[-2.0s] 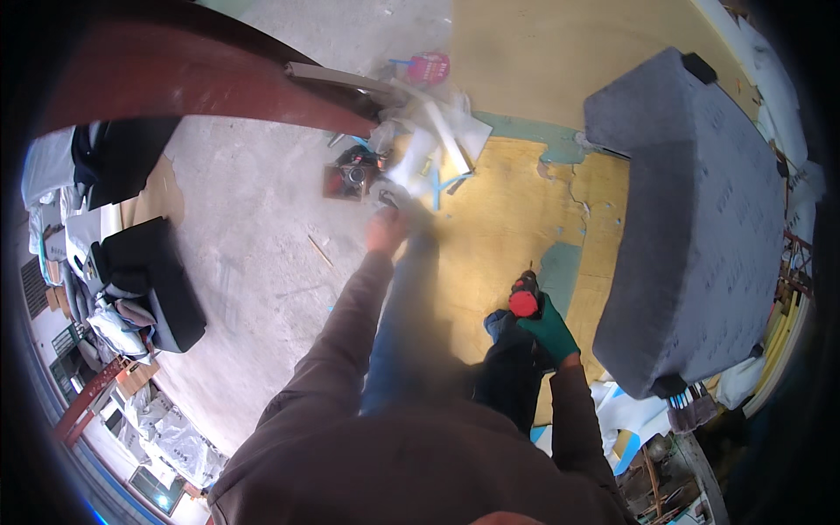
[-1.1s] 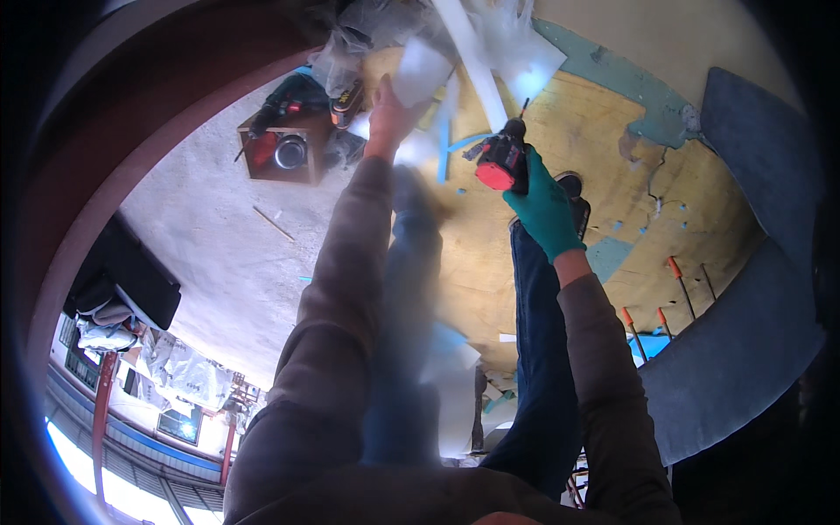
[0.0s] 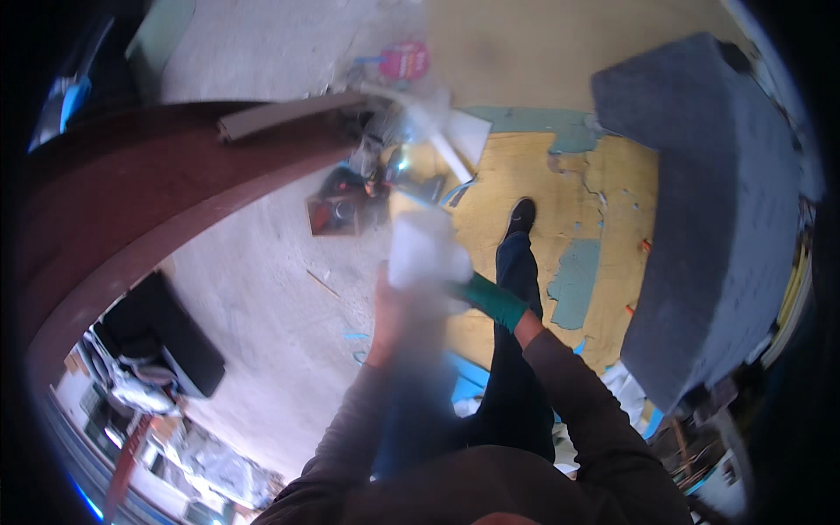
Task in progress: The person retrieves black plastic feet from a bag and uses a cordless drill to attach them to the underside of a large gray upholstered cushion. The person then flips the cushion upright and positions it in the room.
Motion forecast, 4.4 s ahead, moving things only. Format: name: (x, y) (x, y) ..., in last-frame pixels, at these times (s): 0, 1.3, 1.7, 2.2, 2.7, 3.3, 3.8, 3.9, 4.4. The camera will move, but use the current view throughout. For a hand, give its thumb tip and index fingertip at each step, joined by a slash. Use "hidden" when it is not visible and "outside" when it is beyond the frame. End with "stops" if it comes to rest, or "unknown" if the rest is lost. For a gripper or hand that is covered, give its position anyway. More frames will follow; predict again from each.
large gray upholstered sofa section: (709, 217) (709, 217) (711, 212) (692, 222) (724, 206) (762, 184) (775, 129) (782, 110) hidden
left hand: (421, 284)/(408, 260) (641, 371)/(643, 356) (661, 384)/(665, 360) (659, 412)/(663, 395) (715, 394)/(730, 372) unknown
right hand: (441, 282)/(428, 276) (629, 366)/(624, 359) (647, 351)/(627, 336) (635, 334)/(613, 324) (666, 313)/(647, 296) (755, 306)/(747, 274) (793, 234)/(785, 220) (806, 194)/(793, 188) unknown

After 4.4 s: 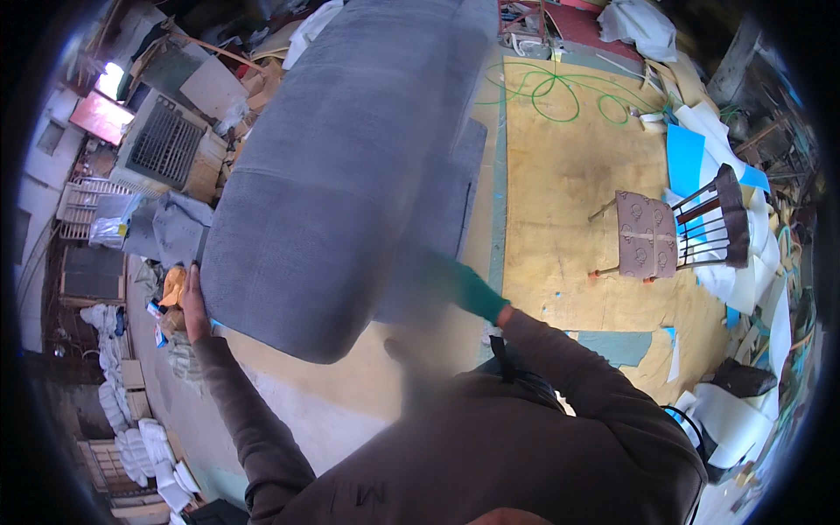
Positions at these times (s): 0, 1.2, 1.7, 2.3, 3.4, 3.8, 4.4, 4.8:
large gray upholstered sofa section: (361, 171) (330, 183) (333, 136) stops
left hand: (190, 270)/(193, 263) (206, 298)/(198, 291) (241, 232)/(224, 240) (314, 102)/(291, 105) (393, 17)/(367, 24) (357, 33)/(334, 50) (371, 25)/(358, 40) (400, 13)/(377, 20)
right hand: (428, 277)/(426, 258) (534, 277)/(529, 275) (573, 160)/(563, 166) (481, 43)/(475, 50) (345, 36)/(335, 30) (322, 53)/(310, 49) (320, 56)/(308, 54) (318, 46)/(305, 47)

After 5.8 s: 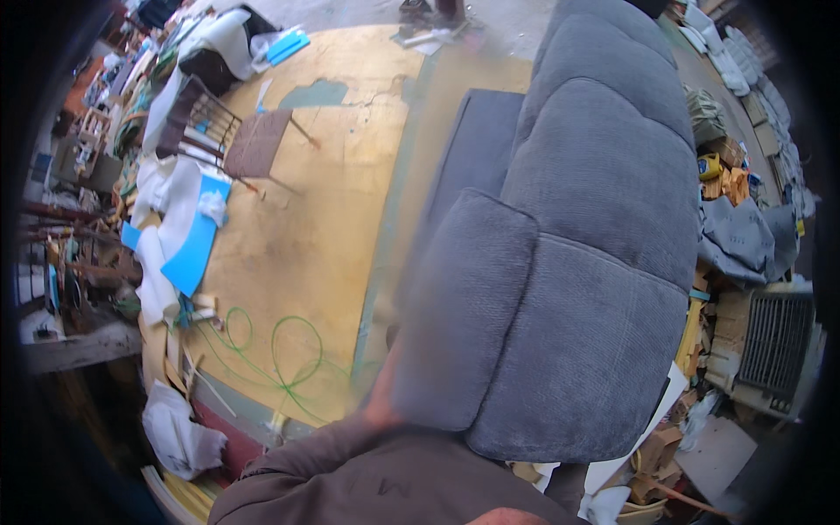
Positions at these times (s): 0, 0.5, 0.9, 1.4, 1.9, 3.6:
large gray upholstered sofa section: (564, 243) (568, 203) (638, 169) (615, 105) (616, 70) (643, 69)
left hand: (419, 372)/(417, 341) (511, 362)/(492, 249) (707, 55)/outside (565, 95)/(520, 40) (582, 102)/(543, 59) outside
right hand: (610, 414)/(598, 400) (699, 376)/(692, 357) (807, 248)/(800, 230) unknown

